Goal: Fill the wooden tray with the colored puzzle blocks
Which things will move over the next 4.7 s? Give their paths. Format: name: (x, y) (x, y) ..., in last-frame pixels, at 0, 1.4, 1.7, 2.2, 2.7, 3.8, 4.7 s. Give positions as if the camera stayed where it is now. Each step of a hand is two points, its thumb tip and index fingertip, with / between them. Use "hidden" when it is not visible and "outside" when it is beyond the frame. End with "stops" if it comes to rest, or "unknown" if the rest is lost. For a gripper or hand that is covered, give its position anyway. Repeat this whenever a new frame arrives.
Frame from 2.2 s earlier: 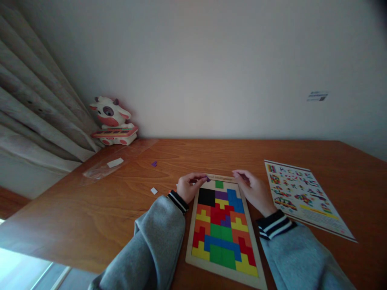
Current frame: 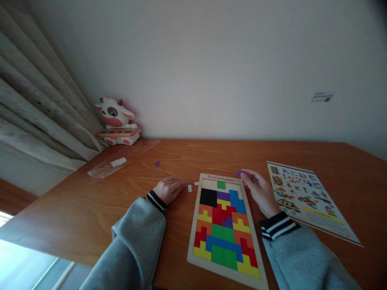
purple puzzle block: (240, 173) (229, 217) (228, 219) (228, 215) stops
small white block: (190, 188) (190, 188) (190, 188) (190, 188) (192, 186) (214, 195) (213, 200)
left hand: (184, 186)/(188, 184) (231, 225)/(232, 215) (231, 216)/(229, 209) (191, 186)/(193, 180) (193, 191)/(194, 183) (217, 199)/(216, 198) (216, 202)/(216, 201)
right hand: (243, 174)/(243, 171) (242, 188)/(240, 192) (240, 187)/(238, 190) (242, 184)/(242, 192) (244, 180)/(242, 188) (226, 216)/(229, 208) (226, 197)/(225, 187)

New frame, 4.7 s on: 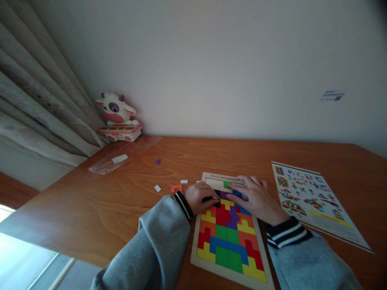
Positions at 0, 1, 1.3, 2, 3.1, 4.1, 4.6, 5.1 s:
purple puzzle block: (233, 215) (234, 212) (234, 209) (238, 209) (245, 187) (244, 184) stops
orange U-shaped block: (177, 188) (177, 188) (177, 188) (177, 188) (177, 188) (205, 179) (208, 180) (211, 181)
green square block: (227, 184) (241, 187) stops
small white block: (216, 200) (214, 191) (210, 182) (218, 200) (230, 183) stops
left hand: (219, 202)/(219, 201) (217, 193)/(217, 192) (210, 185)/(213, 183) (220, 202)/(221, 200) (182, 194)/(182, 183) (199, 182)/(201, 180) (215, 192)/(218, 188) (211, 192)/(211, 183)
right hand: (230, 197)/(228, 186) (234, 215)/(232, 205) (233, 219)/(233, 207) (232, 216)/(236, 209) (236, 186)/(234, 186) (237, 183)/(234, 183) stops

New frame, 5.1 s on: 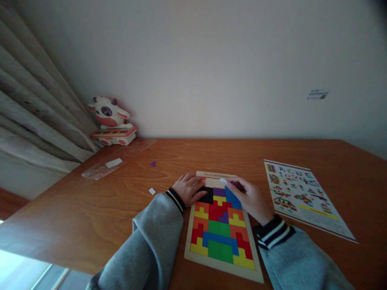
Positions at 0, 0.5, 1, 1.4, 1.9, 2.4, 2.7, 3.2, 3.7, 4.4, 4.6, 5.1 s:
purple puzzle block: (233, 183) (229, 190) (230, 187) (231, 177) (233, 180) (227, 182) (227, 183) (230, 181) (231, 182) (230, 182) (229, 182) (224, 185)
purple T-shaped block: (153, 164) (153, 164) (153, 164) (153, 164) (153, 164) (153, 164) (153, 164) (153, 164) (153, 164) (153, 164) (161, 162) (188, 176)
wooden puzzle tray: (221, 222) (220, 221) (219, 222) (220, 222) (223, 233) (224, 237) stops
small white block: (152, 191) (152, 191) (152, 191) (152, 191) (152, 191) (152, 191) (152, 191) (152, 191) (157, 181) (162, 170) (165, 167) (191, 186)
small white block: (223, 180) (217, 189) hidden hidden hidden hidden hidden hidden hidden hidden hidden hidden
small white block: (190, 188) (190, 188) (190, 188) (190, 188) (190, 188) (190, 188) (190, 188) (193, 190) (182, 186) (182, 186) (182, 186) hidden
left hand: (205, 193)/(205, 184) (212, 197)/(214, 186) (203, 182)/(204, 182) (197, 177)/(197, 177) (199, 181)/(197, 180) (197, 181)/(198, 180) (187, 182)/(187, 182) (193, 190)/(196, 187) (177, 184)/(179, 182) (160, 170)/(160, 171) (163, 167)/(164, 166) (190, 187)/(190, 186)
right hand: (228, 183)/(226, 183) (223, 189)/(219, 190) (225, 188)/(223, 186) (235, 179)/(233, 177) (236, 181)/(234, 179) (231, 184)/(228, 181) (230, 184)/(227, 182) (233, 181)/(231, 181) (233, 181)/(231, 181) (233, 181)/(231, 181) (233, 181)/(230, 181) (228, 186)/(226, 184)

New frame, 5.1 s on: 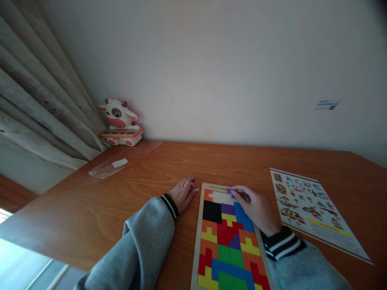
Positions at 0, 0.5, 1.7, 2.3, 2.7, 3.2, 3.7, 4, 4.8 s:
purple puzzle block: (229, 191) (225, 195) (213, 195) stops
purple T-shaped block: (193, 180) (192, 180) (192, 180) (192, 182) (192, 184) (191, 187) (191, 187) (191, 186) (197, 184)
small white block: (196, 190) (196, 190) (196, 190) (208, 200) (207, 215) stops
left hand: (195, 191)/(195, 191) (195, 192)/(197, 188) (195, 192)/(197, 188) (207, 203)/(204, 200) (198, 190)/(198, 182) (192, 188)/(193, 182) (194, 189)/(193, 182) (194, 189)/(193, 185) (201, 186)/(199, 184)
right hand: (234, 192)/(231, 190) (229, 198)/(225, 196) (219, 205)/(211, 197) (220, 204)/(216, 196) (227, 197)/(222, 191) (230, 193)/(227, 185) (257, 181)/(256, 177) (251, 175)/(250, 174) (245, 176)/(244, 173)

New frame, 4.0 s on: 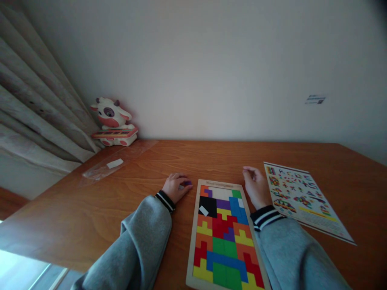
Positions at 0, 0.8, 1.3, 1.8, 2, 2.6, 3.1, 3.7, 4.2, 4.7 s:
purple T-shaped block: (188, 183) (193, 181) (218, 187) (227, 194) (227, 194) (228, 195) (228, 195) hidden hidden hidden
small white block: (204, 210) (204, 210) (204, 210) (204, 209) (203, 203) (204, 202) (206, 200) (207, 203) (208, 205) (209, 206)
left hand: (191, 186)/(190, 182) (198, 182)/(196, 180) (213, 186)/(211, 185) (210, 218)/(211, 201) (210, 210)/(209, 202) (208, 207)/(211, 198) (205, 206)/(211, 200) (210, 203)/(214, 199) (188, 197)/(187, 184) (184, 191)/(187, 188)
right hand: (246, 170)/(245, 168) (240, 170)/(239, 168) (219, 189)/(216, 187) (227, 191)/(226, 192) (226, 193)/(225, 193) (227, 191)/(225, 191) (226, 188)/(226, 191) (214, 203)/(211, 199) (220, 191)/(219, 192) (211, 209)/(207, 206)

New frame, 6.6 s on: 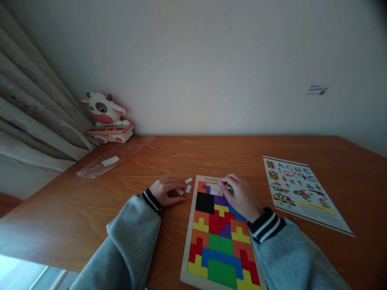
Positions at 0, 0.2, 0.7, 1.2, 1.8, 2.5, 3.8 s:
left hand: (183, 199)/(186, 188) (180, 197)/(182, 185) (181, 191)/(186, 183) (206, 191)/(207, 188) (195, 184)/(198, 181) (195, 186)/(199, 184) (193, 182)/(195, 179)
right hand: (221, 183)/(220, 185) (221, 183)/(220, 185) (220, 183)/(219, 186) (215, 186)/(212, 186) (222, 183)/(221, 184) (221, 185)/(222, 187) (222, 184)/(223, 188)

